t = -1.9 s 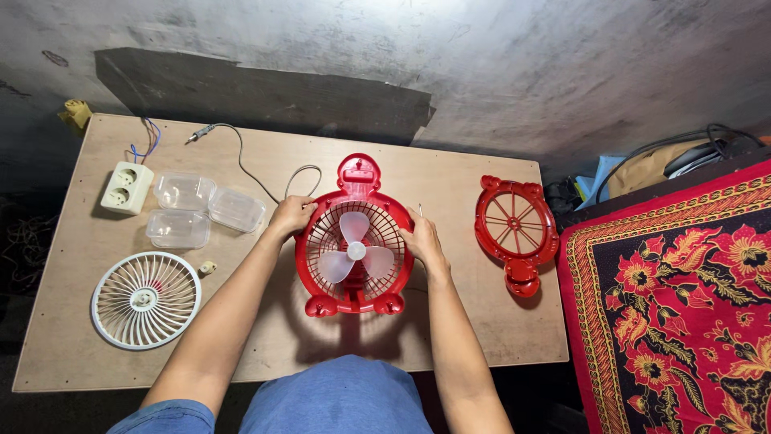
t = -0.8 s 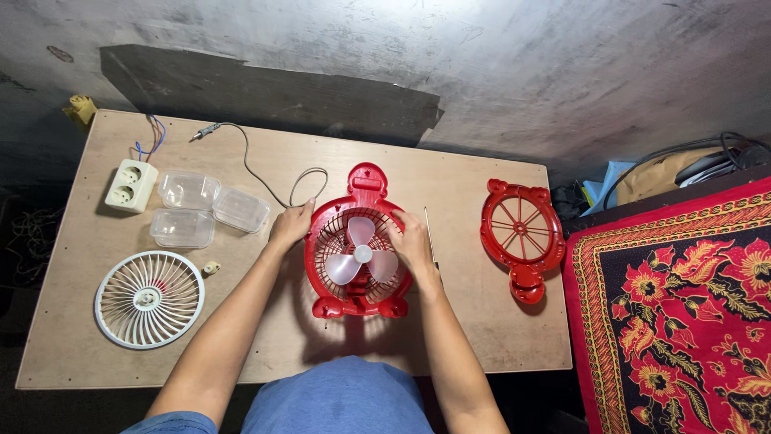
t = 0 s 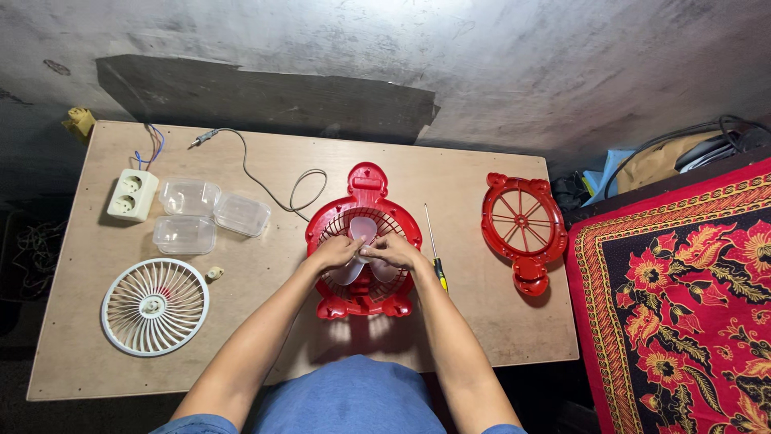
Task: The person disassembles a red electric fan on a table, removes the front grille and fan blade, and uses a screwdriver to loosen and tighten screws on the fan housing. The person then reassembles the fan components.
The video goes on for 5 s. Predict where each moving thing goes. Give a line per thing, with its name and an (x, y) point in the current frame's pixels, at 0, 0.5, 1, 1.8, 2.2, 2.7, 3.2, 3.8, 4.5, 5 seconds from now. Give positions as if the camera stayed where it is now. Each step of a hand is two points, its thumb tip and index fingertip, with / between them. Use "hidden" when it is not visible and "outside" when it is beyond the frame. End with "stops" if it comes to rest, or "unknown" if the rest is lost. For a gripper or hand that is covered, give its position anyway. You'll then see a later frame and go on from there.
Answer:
translucent three-blade fan propeller: (363, 251) (363, 252) (364, 252) (363, 250) (367, 240) (420, 216) (530, 211) (525, 220) stops
yellow and black screwdriver: (436, 257) (436, 257) (436, 257) (436, 257) (436, 257) (436, 257) (436, 257) (436, 257) (436, 257) (443, 236)
left hand: (364, 238)/(351, 255) (363, 238)/(357, 251) (363, 238)/(357, 251) (364, 236)/(355, 251) (364, 228)/(353, 243) (414, 202)/(399, 216) (514, 231)/(511, 201) (507, 241)/(510, 212) (450, 230)/(443, 205) (426, 238)/(426, 211)
right hand: (363, 252)/(370, 259) (361, 250)/(372, 259) (361, 253)/(371, 258) (364, 247)/(365, 254) (371, 244)/(377, 229) (430, 241)/(436, 205) (523, 230)/(542, 205) (523, 234)/(540, 215) (441, 241)/(443, 228) (437, 242)/(440, 230)

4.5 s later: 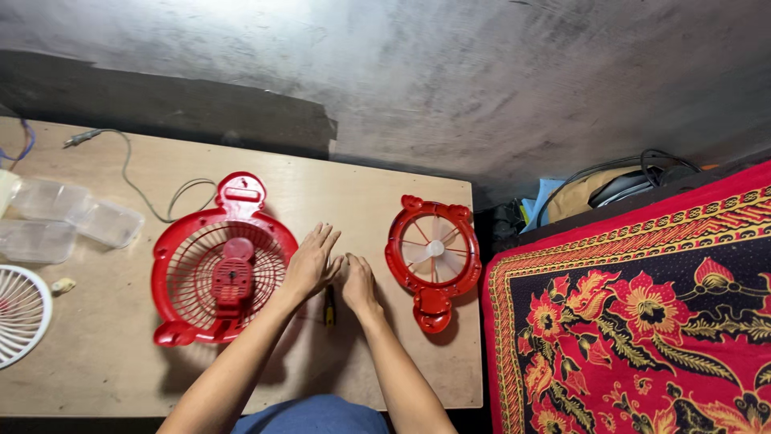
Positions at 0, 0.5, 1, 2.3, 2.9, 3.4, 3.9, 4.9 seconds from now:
yellow and black screwdriver: (329, 298) (339, 263) (297, 264) (247, 229) (242, 234) (239, 232) (235, 234) (213, 222)
left hand: (340, 257)/(335, 231) (307, 266)/(308, 237) (272, 239)/(284, 230) (246, 260)/(236, 236) (258, 265)/(251, 249) (256, 270)/(250, 248) (259, 271)/(253, 247) (249, 237)/(251, 233)
right hand: (341, 268)/(346, 254) (339, 268)/(344, 256) (299, 262)/(296, 247) (262, 227)/(273, 215) (250, 237)/(259, 225) (247, 238)/(255, 225) (241, 239)/(248, 227) (221, 229)/(242, 222)

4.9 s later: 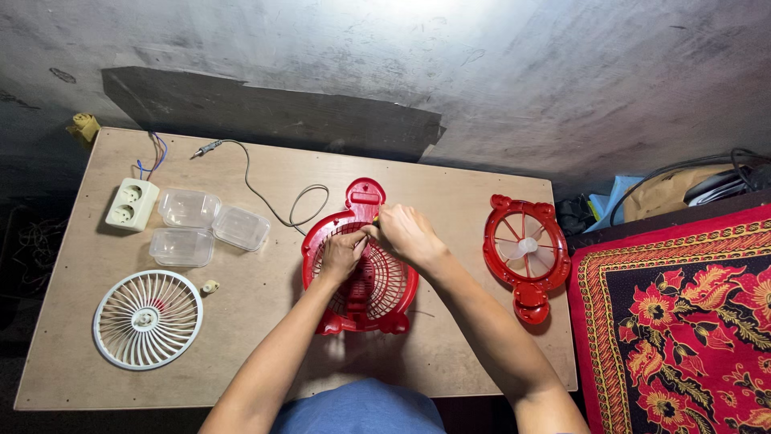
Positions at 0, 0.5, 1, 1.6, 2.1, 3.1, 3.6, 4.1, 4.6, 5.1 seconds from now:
yellow and black screwdriver: (375, 223) (366, 225) (361, 214) (361, 218) (360, 213) (366, 218) stops
left hand: (368, 236)/(368, 232) (364, 243)/(372, 212) (366, 232)/(361, 220) (358, 240)/(368, 214) (363, 226)/(355, 214) (362, 233)/(362, 218) (373, 240)/(364, 196) (361, 228)/(371, 210) (376, 237)/(371, 206) (358, 229)/(371, 217)
right hand: (369, 229)/(385, 222) (373, 227)/(377, 231) (357, 220)/(378, 203) (364, 231)/(351, 211) (352, 217)/(372, 204) (360, 223)/(369, 194) (365, 224)/(368, 211) (365, 233)/(357, 201) (362, 214)/(374, 209) (366, 230)/(354, 201)

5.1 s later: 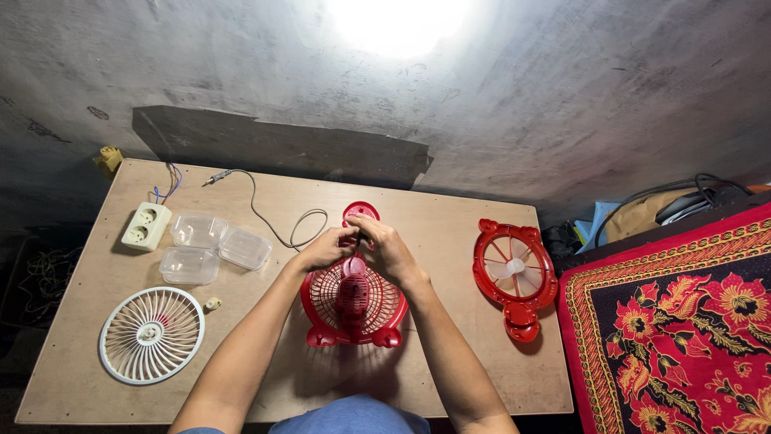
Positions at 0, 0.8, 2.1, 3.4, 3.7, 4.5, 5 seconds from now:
left hand: (353, 249)/(366, 237) (360, 253)/(367, 220) (363, 252)/(357, 239) (365, 251)/(359, 230) (358, 249)/(364, 228) (356, 252)/(365, 225) (359, 247)/(358, 231)
right hand: (359, 245)/(347, 217) (364, 237)/(360, 209) (349, 233)/(368, 216) (356, 235)/(369, 227) (358, 240)/(357, 220) (363, 237)/(357, 211) (354, 233)/(371, 225)

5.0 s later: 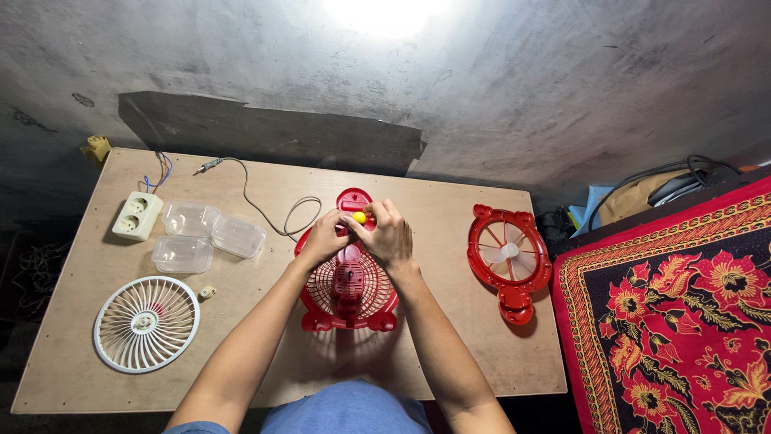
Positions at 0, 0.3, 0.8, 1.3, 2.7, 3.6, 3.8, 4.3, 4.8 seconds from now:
left hand: (354, 235)/(353, 219) (356, 238)/(357, 206) (353, 233)/(357, 215) (356, 238)/(359, 206) (358, 234)/(355, 225) (354, 235)/(349, 222) (363, 241)/(354, 219) (352, 233)/(358, 221) (355, 237)/(353, 196)
right hand: (348, 220)/(366, 212) (356, 223)/(358, 208) (351, 222)/(359, 199) (361, 222)/(360, 205) (347, 222)/(364, 209) (348, 222)/(364, 204) (352, 220)/(364, 210) (352, 225)/(354, 197) (355, 222)/(359, 207)

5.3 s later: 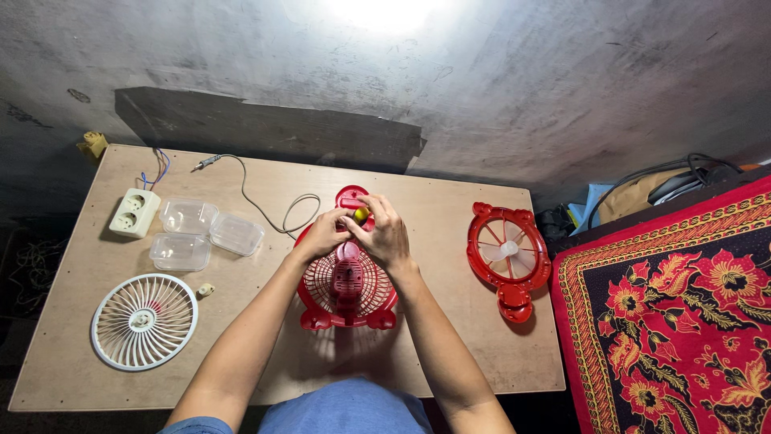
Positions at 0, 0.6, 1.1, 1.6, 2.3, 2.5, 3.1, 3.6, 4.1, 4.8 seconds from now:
yellow and black screwdriver: (359, 217) (358, 216) (360, 219) (359, 219) (360, 216) (360, 215) (367, 219) (387, 213) (397, 226) (401, 228)
left hand: (351, 233)/(358, 215) (354, 232)/(361, 218) (358, 242)/(356, 217) (352, 233)/(359, 221) (354, 234)/(361, 224) (353, 232)/(358, 224) (348, 241)/(345, 214) (343, 251)/(345, 232) (361, 270)/(343, 237) (361, 275)/(336, 243)
right hand: (346, 220)/(358, 199) (353, 223)/(351, 195) (349, 218)/(359, 204) (346, 225)/(352, 196) (357, 223)/(355, 192) (350, 221)/(371, 197) (360, 220)/(372, 203) (383, 210)/(396, 192) (399, 223)/(409, 208) (404, 228)/(413, 214)

